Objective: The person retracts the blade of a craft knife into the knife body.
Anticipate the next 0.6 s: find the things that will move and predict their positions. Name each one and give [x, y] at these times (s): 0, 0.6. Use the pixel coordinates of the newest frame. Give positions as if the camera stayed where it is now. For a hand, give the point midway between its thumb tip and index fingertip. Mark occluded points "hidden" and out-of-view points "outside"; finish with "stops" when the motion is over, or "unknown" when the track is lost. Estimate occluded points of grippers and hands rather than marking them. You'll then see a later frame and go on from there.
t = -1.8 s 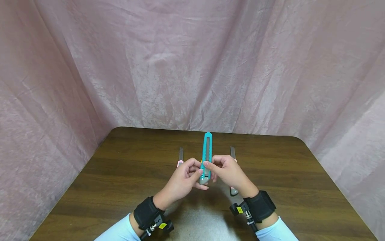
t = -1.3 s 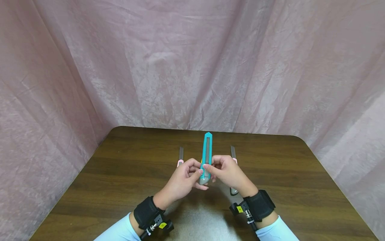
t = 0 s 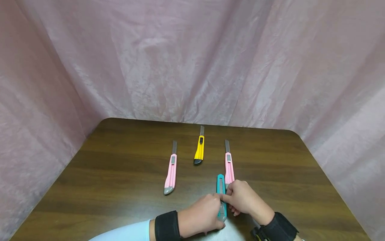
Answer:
right hand: [221, 199] [226, 191]

